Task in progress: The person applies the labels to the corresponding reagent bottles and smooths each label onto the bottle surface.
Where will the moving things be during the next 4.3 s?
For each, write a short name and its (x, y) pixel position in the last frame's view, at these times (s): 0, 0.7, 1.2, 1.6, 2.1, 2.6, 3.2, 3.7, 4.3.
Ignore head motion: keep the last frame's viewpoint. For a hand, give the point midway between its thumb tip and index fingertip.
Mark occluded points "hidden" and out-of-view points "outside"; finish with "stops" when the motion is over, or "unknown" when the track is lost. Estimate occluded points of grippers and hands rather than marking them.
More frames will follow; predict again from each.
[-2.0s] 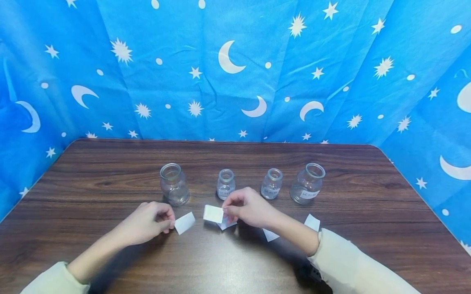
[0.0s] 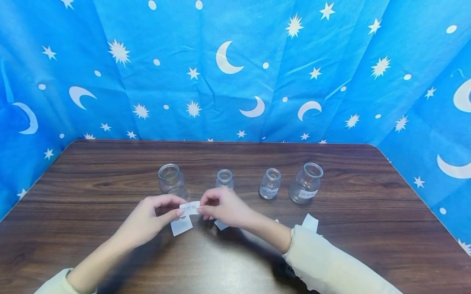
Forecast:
white handwritten label: (190, 208) (177, 204) (173, 201) stops
left hand: (190, 209) (174, 205) (166, 200) (164, 196) (165, 194) stops
right hand: (202, 211) (192, 204) (187, 202) (186, 201) (186, 199) (188, 196) (188, 191) (187, 189) (183, 190)

